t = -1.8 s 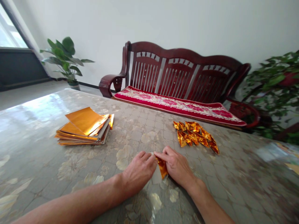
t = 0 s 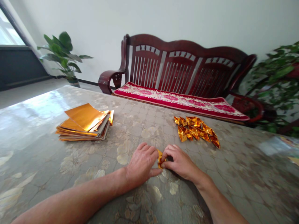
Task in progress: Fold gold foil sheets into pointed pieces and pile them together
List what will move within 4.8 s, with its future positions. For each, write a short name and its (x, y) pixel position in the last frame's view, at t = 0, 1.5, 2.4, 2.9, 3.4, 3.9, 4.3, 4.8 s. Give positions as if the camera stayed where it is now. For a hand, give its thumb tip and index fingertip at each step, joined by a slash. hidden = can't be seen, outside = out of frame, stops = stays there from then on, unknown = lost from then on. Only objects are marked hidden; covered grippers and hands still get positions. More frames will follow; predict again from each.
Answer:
folded gold foil piece: (160, 159) (161, 159) (158, 164) (156, 163) (155, 156) (157, 151) stops
left hand: (160, 170)/(157, 161) (158, 169)/(158, 157) (148, 159)/(160, 159) (143, 160)/(159, 158) (146, 160)/(156, 154) (152, 151)/(150, 155) (152, 150)/(151, 153) (150, 149)/(149, 151)
right hand: (162, 164)/(162, 162) (165, 161)/(160, 163) (165, 172)/(162, 171) (161, 172)/(159, 173) (163, 169)/(157, 163) (163, 156)/(159, 156) (164, 152)/(163, 157) (167, 153)/(166, 154)

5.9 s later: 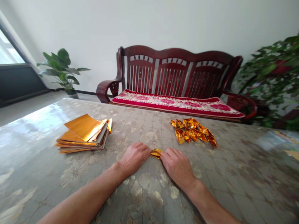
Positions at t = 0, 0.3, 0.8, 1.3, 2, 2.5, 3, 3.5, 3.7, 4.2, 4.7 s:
folded gold foil piece: (156, 154) (156, 156) (156, 156) (155, 159) (153, 159) (152, 161) (154, 158) (152, 161) stops
left hand: (151, 154)/(152, 154) (151, 151)/(152, 152) (150, 152)/(152, 145) (150, 152)/(143, 159) (150, 150)/(149, 144) (152, 155)/(150, 160) (151, 155)/(152, 159) stops
right hand: (162, 156)/(163, 159) (163, 153)/(163, 159) (161, 154)/(158, 159) (160, 154)/(161, 165) (159, 155)/(159, 162) (158, 156)/(160, 162) (161, 153)/(160, 157) (165, 145)/(158, 150) (158, 149)/(156, 155) (157, 151)/(155, 155) (157, 152)/(157, 156)

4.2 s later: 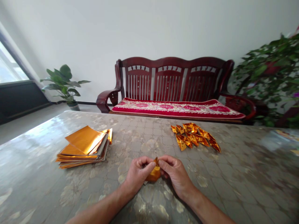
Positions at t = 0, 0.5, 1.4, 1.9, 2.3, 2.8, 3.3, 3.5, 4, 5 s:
folded gold foil piece: (154, 172) (155, 172) (153, 174) (158, 164) (160, 162) (160, 162) (159, 166) (159, 167) (158, 161) (156, 156)
left hand: (156, 162)/(154, 169) (155, 162)/(154, 167) (157, 161)/(153, 167) (151, 152)/(159, 159) (148, 166)/(158, 159) (152, 165)/(159, 164) (156, 168)/(165, 169) (158, 172)/(163, 171) (151, 164)/(153, 164) (149, 157)/(147, 160)
right hand: (158, 161)/(156, 164) (159, 161)/(158, 166) (155, 164)/(156, 161) (163, 153)/(163, 155) (164, 153)/(165, 156) (162, 154)/(162, 157) (158, 158)/(159, 162) (157, 159)/(159, 162) (162, 155)/(162, 156) (164, 153)/(164, 155)

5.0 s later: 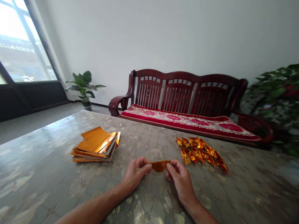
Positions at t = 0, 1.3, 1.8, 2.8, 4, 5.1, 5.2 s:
folded gold foil piece: (159, 166) (159, 169) (160, 167) (156, 167) (160, 177) (161, 175) (162, 175)
left hand: (153, 166)/(150, 169) (150, 166)/(148, 172) (153, 162)/(149, 165) (152, 159)/(147, 162) (156, 172)/(154, 175) (159, 174)/(156, 175) (159, 174)/(157, 175)
right hand: (167, 164)/(167, 166) (167, 165)/(167, 168) (168, 165)/(168, 169) (162, 169)/(166, 176) (163, 174)/(157, 167) (164, 171)/(164, 171) (163, 171)/(164, 170)

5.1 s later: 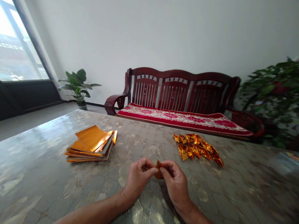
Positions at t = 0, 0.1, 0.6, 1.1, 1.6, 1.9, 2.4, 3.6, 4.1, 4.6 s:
folded gold foil piece: (159, 170) (159, 170) (160, 171) (159, 172) (159, 173) (160, 174) (160, 175) (160, 177) (160, 176) (157, 165)
left hand: (157, 169)/(154, 171) (157, 169)/(155, 171) (156, 168)/(157, 170) (158, 171)/(158, 169) (157, 168)/(154, 175) (156, 169)/(154, 176) (155, 166)/(156, 174) (157, 165)/(155, 170) (158, 168)/(156, 173) (151, 157)/(148, 162)
right hand: (161, 166)/(161, 166) (161, 166)/(161, 166) (161, 166)/(161, 165) (160, 167)/(160, 167) (162, 169)/(157, 165) (162, 167)/(158, 165) (162, 168)/(158, 167) (160, 166)/(158, 168) (161, 167)/(157, 168) (180, 157)/(172, 154)

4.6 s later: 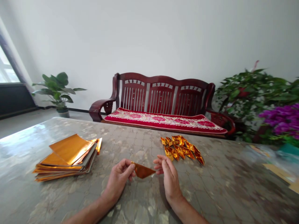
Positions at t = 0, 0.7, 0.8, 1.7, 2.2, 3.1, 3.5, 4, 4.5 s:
folded gold foil piece: (143, 170) (142, 168) (142, 168) (140, 172) (139, 177) (141, 182) (140, 178) (141, 180) (141, 181)
left hand: (136, 164)/(134, 169) (134, 161)/(132, 165) (135, 161)/(132, 165) (133, 170)/(134, 167) (133, 172)/(134, 172) (133, 179)/(135, 179) (133, 176)/(133, 178) (136, 180)/(133, 178) (137, 180)/(137, 181)
right hand: (164, 160)/(157, 158) (152, 167)/(150, 163) (152, 168)/(150, 163) (150, 173)/(146, 172) (148, 180)/(142, 178) (149, 185)/(144, 183) (146, 183)/(141, 184) (146, 180)/(142, 183) (146, 180)/(142, 185)

